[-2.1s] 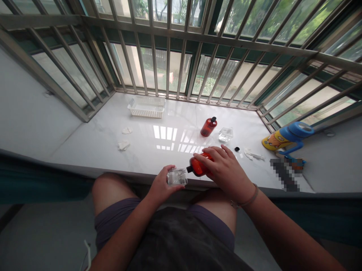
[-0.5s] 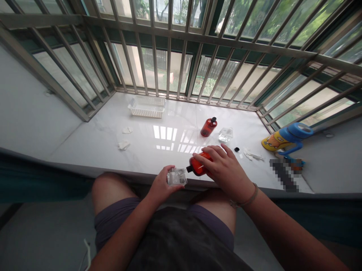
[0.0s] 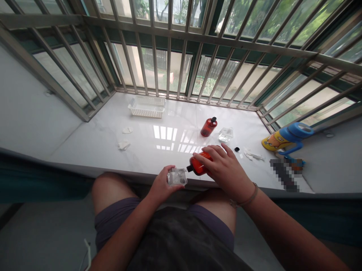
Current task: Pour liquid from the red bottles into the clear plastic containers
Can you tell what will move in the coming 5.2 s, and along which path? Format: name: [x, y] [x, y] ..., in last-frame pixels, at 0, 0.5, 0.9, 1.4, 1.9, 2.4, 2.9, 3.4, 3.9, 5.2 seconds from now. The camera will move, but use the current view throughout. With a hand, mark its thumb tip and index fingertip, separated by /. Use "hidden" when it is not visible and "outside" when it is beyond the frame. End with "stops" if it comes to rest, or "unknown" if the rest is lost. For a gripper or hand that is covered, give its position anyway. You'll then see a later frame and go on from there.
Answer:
clear square plastic container: [177, 177] [177, 177] [177, 177] [177, 177] [177, 177] [177, 177] [180, 177] [182, 175] [182, 174] [182, 171]
left hand: [183, 187]/[174, 168] [183, 187]/[174, 168] [183, 187]/[174, 169] [184, 187]/[174, 169] [184, 187]/[174, 170] [184, 187]/[174, 170] [186, 186]/[175, 168] [189, 185]/[177, 166] [189, 185]/[177, 165] [189, 182]/[178, 161]

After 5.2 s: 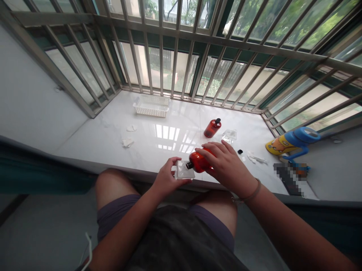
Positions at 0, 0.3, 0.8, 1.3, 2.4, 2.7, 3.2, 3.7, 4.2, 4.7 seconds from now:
red bottle: [201, 160] [211, 154] [209, 164] [207, 163] [206, 163] [204, 160] stops
clear square plastic container: [185, 170] [181, 161] [166, 128] [171, 107] [174, 135] [171, 153] [169, 156] [166, 158] [170, 159] [170, 159]
small black bottle cap: [240, 151] [240, 151] [240, 151] [240, 151] [240, 151] [240, 151] [240, 151] [240, 150] [229, 150] [218, 156]
left hand: [191, 181]/[181, 160] [188, 172]/[176, 150] [175, 139]/[161, 112] [180, 124]/[165, 91] [180, 147]/[168, 127] [176, 160]/[167, 146] [172, 163]/[166, 150] [170, 164]/[163, 151] [184, 163]/[176, 145] [211, 167]/[207, 147]
right hand: [206, 163]/[197, 151] [207, 164]/[211, 144] [202, 168]/[210, 157] [200, 168]/[209, 155] [200, 168]/[209, 155] [198, 166]/[206, 153] [213, 162]/[217, 152] [238, 151]/[241, 150] [226, 153]/[226, 149] [217, 160]/[212, 153]

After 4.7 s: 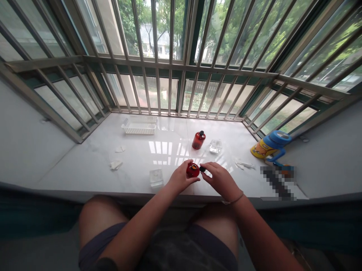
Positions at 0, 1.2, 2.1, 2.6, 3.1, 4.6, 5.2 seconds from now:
red bottle: [192, 172] [190, 177] [190, 178] [190, 177] [191, 177] [206, 162] [206, 162]
small black bottle cap: [203, 169] [191, 173] [191, 173] [192, 172] [192, 173] [212, 155] [212, 155]
left hand: [199, 181]/[194, 161] [199, 184]/[193, 169] [198, 184]/[193, 169] [196, 183]/[193, 168] [196, 184]/[193, 169] [170, 178]/[156, 161] [170, 180]/[163, 167]
right hand: [203, 172]/[198, 167] [195, 175]/[195, 172] [195, 175]/[192, 170] [193, 176]/[195, 171] [197, 177]/[202, 170] [219, 157]/[219, 153] [248, 163]/[246, 164]

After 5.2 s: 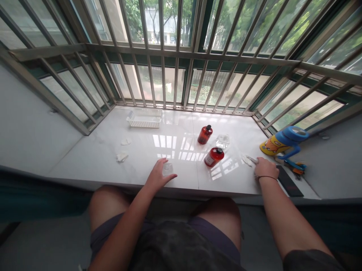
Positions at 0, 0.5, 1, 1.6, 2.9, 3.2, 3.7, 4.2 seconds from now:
clear square plastic container: [167, 170] [178, 171] [180, 172] [180, 172] [180, 172] [180, 172] [180, 170] [188, 167]
white pump top with tube: [252, 160] [236, 146] [190, 171] [179, 168] [179, 167] [179, 166] [180, 165] [188, 161]
left hand: [175, 174]/[168, 161] [188, 176]/[179, 160] [188, 177]/[180, 162] [186, 176]/[180, 162] [187, 176]/[180, 161] [183, 175]/[179, 161] [183, 176]/[180, 161] [193, 175]/[189, 159]
right hand: [257, 159]/[255, 160] [237, 154]/[242, 147] [194, 174]/[191, 171] [180, 174]/[178, 161] [184, 177]/[188, 163] [178, 173]/[183, 160] [179, 173]/[184, 160] [211, 158]/[213, 147]

